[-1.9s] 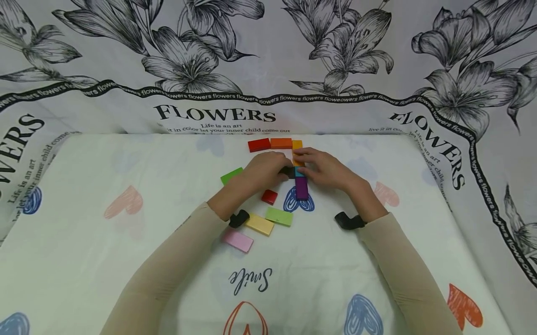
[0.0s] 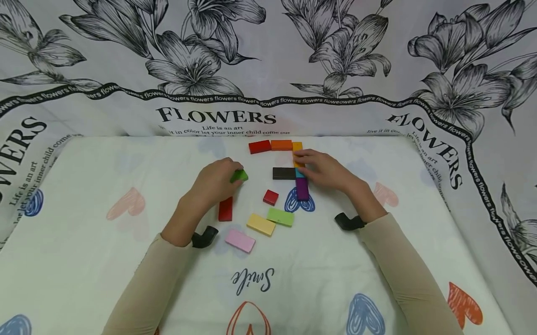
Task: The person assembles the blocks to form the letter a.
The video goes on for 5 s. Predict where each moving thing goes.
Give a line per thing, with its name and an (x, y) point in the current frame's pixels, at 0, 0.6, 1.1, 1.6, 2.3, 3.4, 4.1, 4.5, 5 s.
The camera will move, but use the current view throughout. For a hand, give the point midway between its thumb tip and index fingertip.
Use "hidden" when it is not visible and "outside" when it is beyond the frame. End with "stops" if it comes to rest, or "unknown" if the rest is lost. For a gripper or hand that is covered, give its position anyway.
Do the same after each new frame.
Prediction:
green rectangular block: (238, 176) (238, 175) (241, 175) (254, 174) (260, 174) stops
left hand: (236, 177) (236, 177) (239, 177) (252, 175) (258, 176) (261, 178) (262, 178) (261, 178) (258, 174)

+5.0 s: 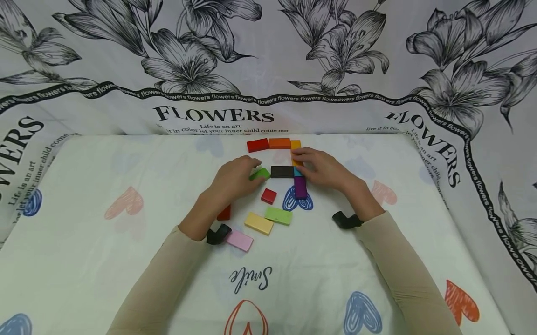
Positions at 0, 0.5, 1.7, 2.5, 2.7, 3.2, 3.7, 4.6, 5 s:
long red rectangular block: (225, 213) (225, 213) (228, 208) (224, 207) (224, 207) (224, 207) (228, 205) (244, 198) (248, 202)
left hand: (256, 173) (235, 180) (221, 210) (219, 210) (219, 211) (218, 210) (222, 207) (239, 201) (243, 206)

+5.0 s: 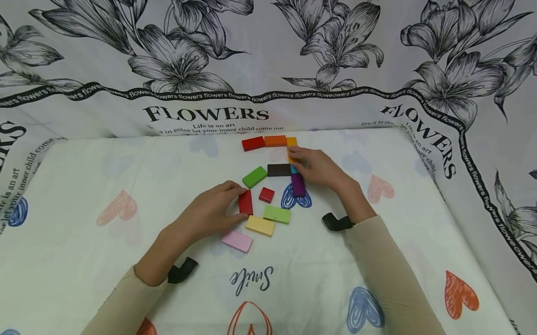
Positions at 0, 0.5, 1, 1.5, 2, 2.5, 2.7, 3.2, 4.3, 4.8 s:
left hand: (240, 206) (237, 203) (238, 202) (238, 203) (239, 203) (239, 203) (239, 203) (240, 202) (260, 232) (259, 228)

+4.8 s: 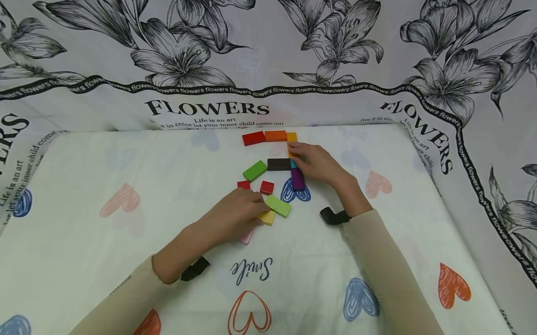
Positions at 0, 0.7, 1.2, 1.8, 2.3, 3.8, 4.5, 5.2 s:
left hand: (259, 221) (259, 218) (260, 218) (260, 218) (261, 217) (261, 202) (256, 220) (250, 209)

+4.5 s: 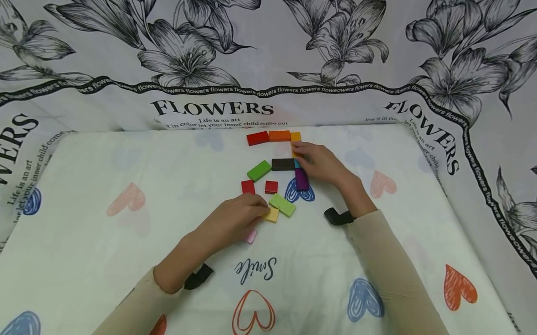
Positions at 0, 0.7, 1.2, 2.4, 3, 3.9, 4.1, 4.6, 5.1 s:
left hand: (260, 220) (255, 209) (253, 210) (260, 217) stops

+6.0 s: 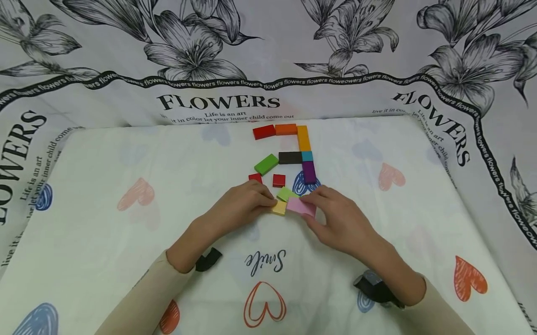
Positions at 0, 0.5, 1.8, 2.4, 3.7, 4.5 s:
pink rectangular block: (301, 207) (319, 193) (327, 197) (328, 196) hidden hidden
right hand: (295, 213) (315, 198) (323, 201) (323, 196) (283, 183) (267, 179)

